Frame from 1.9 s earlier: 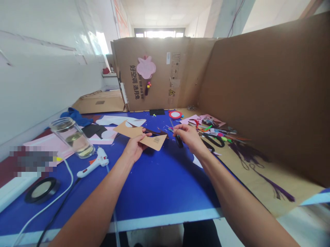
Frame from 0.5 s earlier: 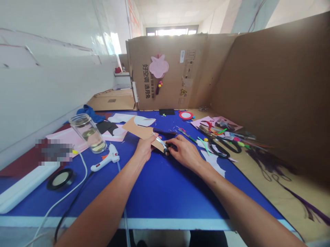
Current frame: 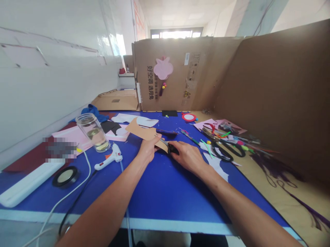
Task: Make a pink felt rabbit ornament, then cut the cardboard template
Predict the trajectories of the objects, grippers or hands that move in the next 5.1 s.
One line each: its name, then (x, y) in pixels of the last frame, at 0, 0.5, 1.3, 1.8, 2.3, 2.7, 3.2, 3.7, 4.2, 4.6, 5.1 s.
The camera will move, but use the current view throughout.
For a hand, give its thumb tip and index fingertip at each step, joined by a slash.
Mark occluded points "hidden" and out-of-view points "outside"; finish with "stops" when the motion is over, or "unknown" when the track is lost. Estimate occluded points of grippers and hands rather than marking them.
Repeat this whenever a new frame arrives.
small black-handled scissors: (168, 146) (172, 142) (187, 136) (188, 142) (182, 145) stops
left hand: (163, 134)/(159, 135) (166, 139)/(163, 134) (158, 136)/(155, 127) (156, 136)/(154, 127) (156, 136)/(156, 128) (160, 133)/(160, 132) (161, 138)/(162, 135) stops
right hand: (174, 153)/(167, 144) (173, 149)/(171, 144) (185, 142)/(185, 140) (186, 146)/(185, 146) (181, 151)/(180, 148) (180, 149)/(179, 149) (179, 150)/(179, 148) (180, 151)/(178, 149) (180, 153)/(178, 150) stops

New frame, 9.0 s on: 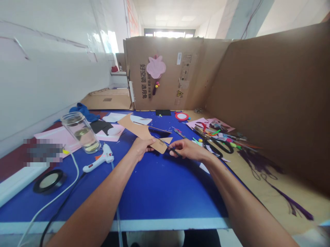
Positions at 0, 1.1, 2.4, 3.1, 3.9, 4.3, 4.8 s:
brown cardboard template with round holes: (144, 132) (144, 132) (162, 125) (165, 127) (162, 124) (166, 128) (170, 134)
small black-handled scissors: (169, 146) (171, 149) (174, 157) stops
left hand: (157, 140)/(155, 139) (152, 131)/(151, 131) (151, 131)/(152, 126) (159, 136)/(157, 135) (159, 135)/(157, 133) (160, 137)/(159, 135) (161, 135)/(159, 138)
right hand: (168, 155)/(168, 153) (175, 155)/(171, 153) (183, 129)/(186, 125) (190, 125)/(192, 123) (170, 138)/(171, 135) (177, 133)/(179, 131) (171, 139)/(168, 138)

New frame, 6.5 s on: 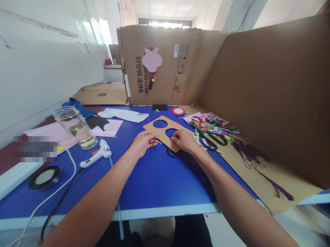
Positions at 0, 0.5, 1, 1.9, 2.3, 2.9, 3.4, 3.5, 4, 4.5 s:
brown cardboard template with round holes: (165, 130) (156, 130) (143, 127) (159, 117) (169, 116) (155, 123) (145, 116) (143, 116) (142, 114) (141, 114)
small black-handled scissors: (171, 151) (171, 151) (171, 151) (171, 151) (171, 151) (171, 151) (171, 151) (171, 151) (165, 145) (166, 145)
left hand: (156, 135)/(154, 135) (151, 129)/(153, 127) (143, 125)/(146, 118) (150, 126)/(154, 123) (159, 131)/(157, 137) (155, 126)/(153, 126) (144, 121)/(141, 124) (143, 121)/(139, 124) (142, 120)/(137, 124) (141, 120)/(136, 123)
right hand: (172, 138)/(173, 141) (168, 133)/(169, 137) (173, 142)/(173, 143) (182, 122)/(183, 119) (189, 119)/(191, 119) (182, 121)/(181, 118) (179, 136)/(179, 136) (180, 141)/(178, 141) (173, 153)/(170, 147) (174, 152)/(169, 145)

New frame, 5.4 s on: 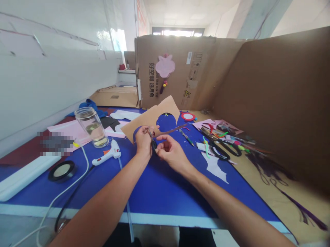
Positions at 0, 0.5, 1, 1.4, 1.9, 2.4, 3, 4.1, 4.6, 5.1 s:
brown cardboard template with round holes: (153, 119) (157, 121) (158, 119) (162, 121) (163, 123) (164, 124) (164, 124) (156, 122) (151, 121) (154, 126)
small black-handled scissors: (153, 142) (160, 139) (177, 131) (184, 128) (186, 127) (188, 127) (189, 126) (190, 126) (199, 123) (191, 123)
left hand: (155, 126)/(151, 130) (159, 127)/(154, 131) (159, 127)/(155, 130) (163, 129)/(158, 132) (166, 131)/(160, 133) (167, 132)/(161, 134) (167, 132)/(161, 134) (159, 127)/(153, 131) (150, 122)/(147, 125) (152, 125)/(152, 128)
right hand: (156, 151)/(157, 141) (151, 146)/(156, 141) (169, 133)/(167, 134) (174, 128)/(172, 130) (176, 127)/(174, 129) (178, 126)/(177, 129) (180, 125)/(178, 128) (181, 126)/(181, 128) (193, 121)/(193, 121) (183, 128)/(185, 121)

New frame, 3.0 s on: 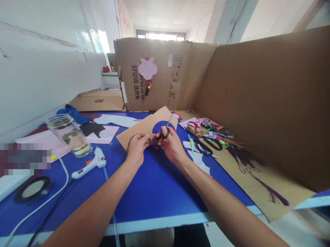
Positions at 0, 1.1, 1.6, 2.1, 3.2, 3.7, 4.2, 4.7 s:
brown cardboard template with round holes: (148, 127) (141, 125) (135, 125) (139, 130) (144, 133) (152, 136) stops
small black-handled scissors: (167, 128) (169, 128) (180, 123) (174, 125) (167, 128) (161, 133) (158, 136) (159, 134)
left hand: (152, 135)/(147, 137) (144, 131)/(138, 135) (134, 126)/(131, 129) (137, 128)/(137, 132) (141, 131)/(142, 133) (149, 135)/(150, 136) (151, 136)/(154, 135) (154, 138)/(155, 136)
right hand: (162, 128)/(162, 130) (164, 128)/(166, 129) (176, 122)/(177, 121) (166, 129)/(169, 123) (160, 134)/(162, 126) (155, 139)/(156, 130) stops

